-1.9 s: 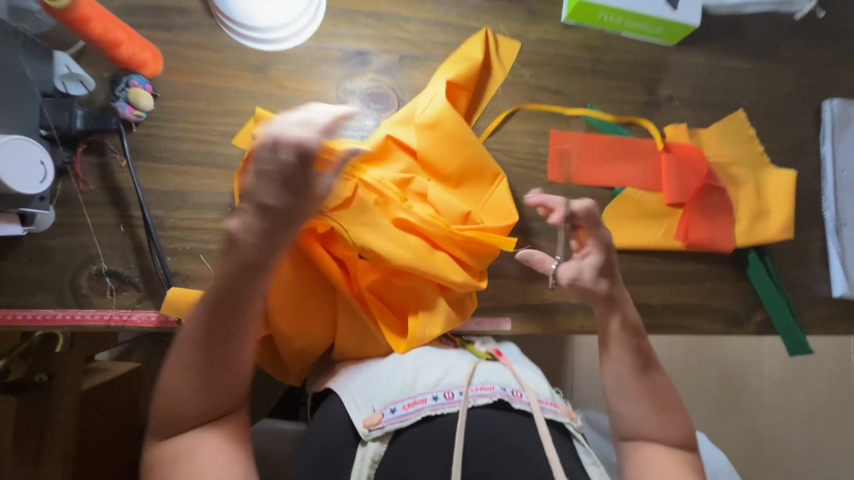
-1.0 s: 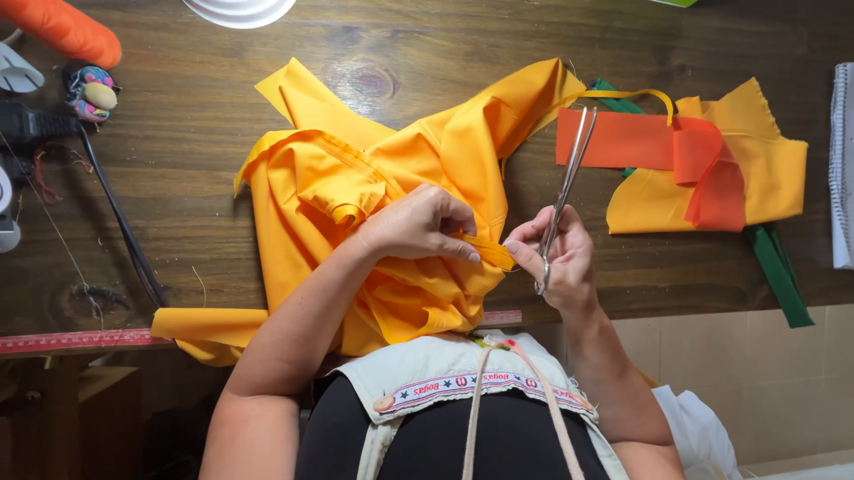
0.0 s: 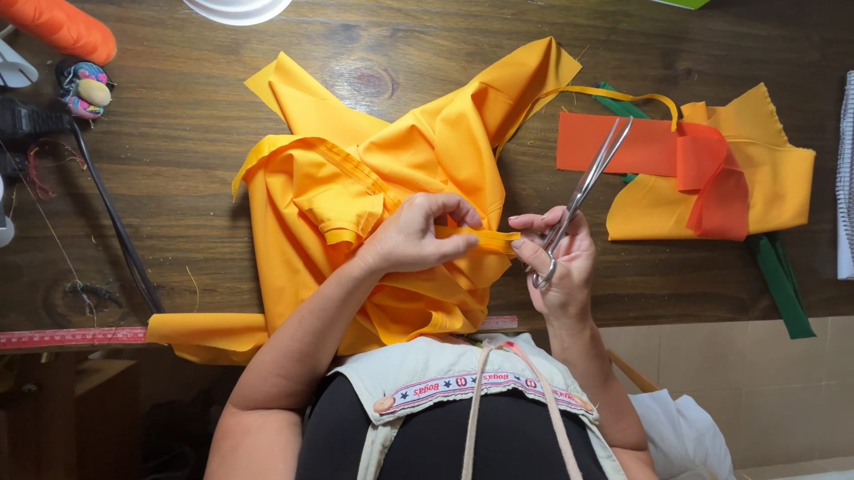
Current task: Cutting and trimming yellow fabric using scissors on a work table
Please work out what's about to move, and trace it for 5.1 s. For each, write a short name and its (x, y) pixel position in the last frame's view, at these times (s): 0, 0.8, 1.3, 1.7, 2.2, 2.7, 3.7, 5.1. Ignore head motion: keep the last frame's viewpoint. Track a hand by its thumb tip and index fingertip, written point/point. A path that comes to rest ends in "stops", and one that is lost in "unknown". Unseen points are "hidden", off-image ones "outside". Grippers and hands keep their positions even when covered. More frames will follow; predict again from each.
yellow fabric garment: (383, 204) (384, 202) (377, 198) (371, 198) (361, 203) (381, 192) stops
metal scissors: (575, 203) (585, 209) (588, 205) (545, 167) (531, 144) (542, 148) (540, 225) (529, 225)
left hand: (473, 240)/(478, 225) (485, 243)/(489, 236) (461, 210)/(446, 217) (478, 197)/(465, 199) (435, 182)/(428, 193) (480, 213)/(445, 216) (474, 224)/(444, 218) (473, 217)/(437, 216)
right hand: (516, 240)/(550, 220) (531, 238)/(556, 226) (536, 230)/(562, 219) (494, 215)/(525, 192) (490, 198)/(513, 176) (497, 206)/(526, 177) (548, 262)/(551, 222) (534, 265)/(537, 221)

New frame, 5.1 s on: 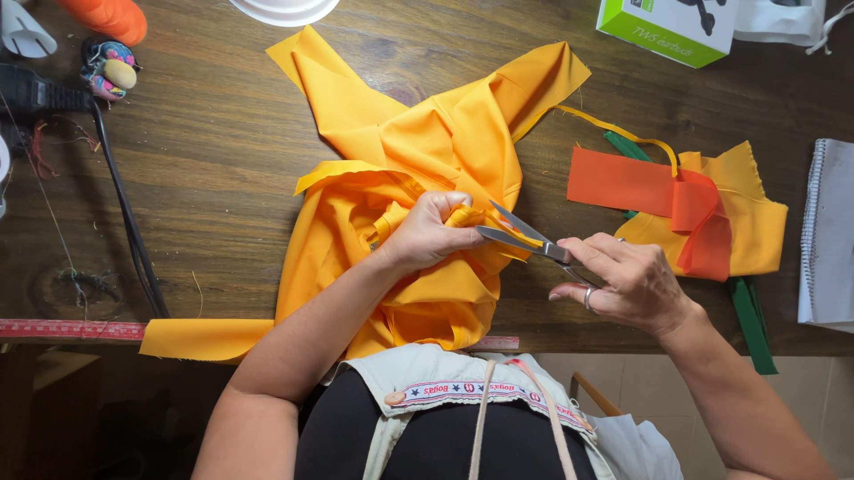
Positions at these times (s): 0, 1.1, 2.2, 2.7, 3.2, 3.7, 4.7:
metal scissors: (551, 251) (548, 250) (550, 255) (547, 257) (550, 264) (549, 261) (567, 259)
left hand: (499, 238)/(464, 234) (502, 241)/(471, 235) (471, 210)/(466, 218) (474, 207)/(473, 215) (476, 211)/(476, 217) (473, 209)/(473, 217) (484, 245)/(432, 225)
right hand: (552, 290)/(560, 248) (552, 288)/(558, 252) (554, 306)/(561, 249) (551, 299)/(554, 261) (548, 321)/(555, 270) (552, 308)/(556, 268) (572, 290)/(581, 255)

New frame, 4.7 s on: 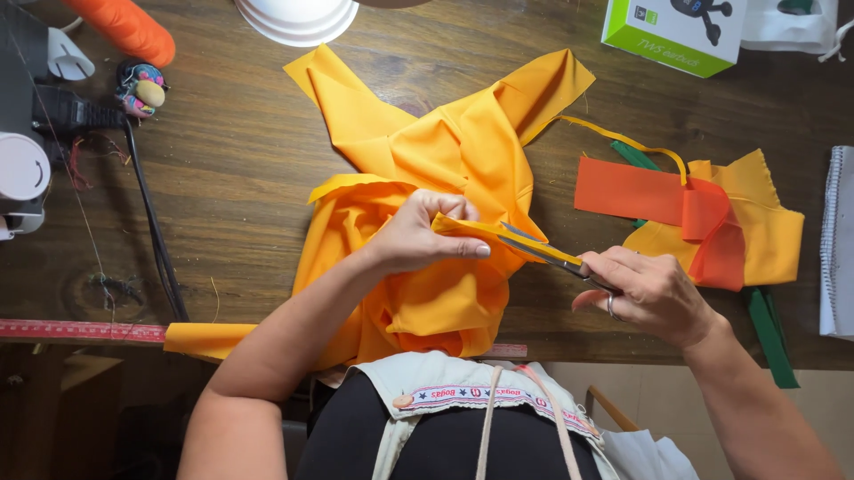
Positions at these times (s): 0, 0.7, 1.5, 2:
metal scissors: (571, 267) (549, 246) (555, 244) (536, 243)
left hand: (486, 252)/(436, 233) (492, 242)/(443, 232) (499, 236)/(455, 230) (499, 234)/(452, 223)
right hand: (576, 298)/(585, 263) (544, 283)/(560, 243) (565, 265)/(565, 238) (536, 291)/(547, 234)

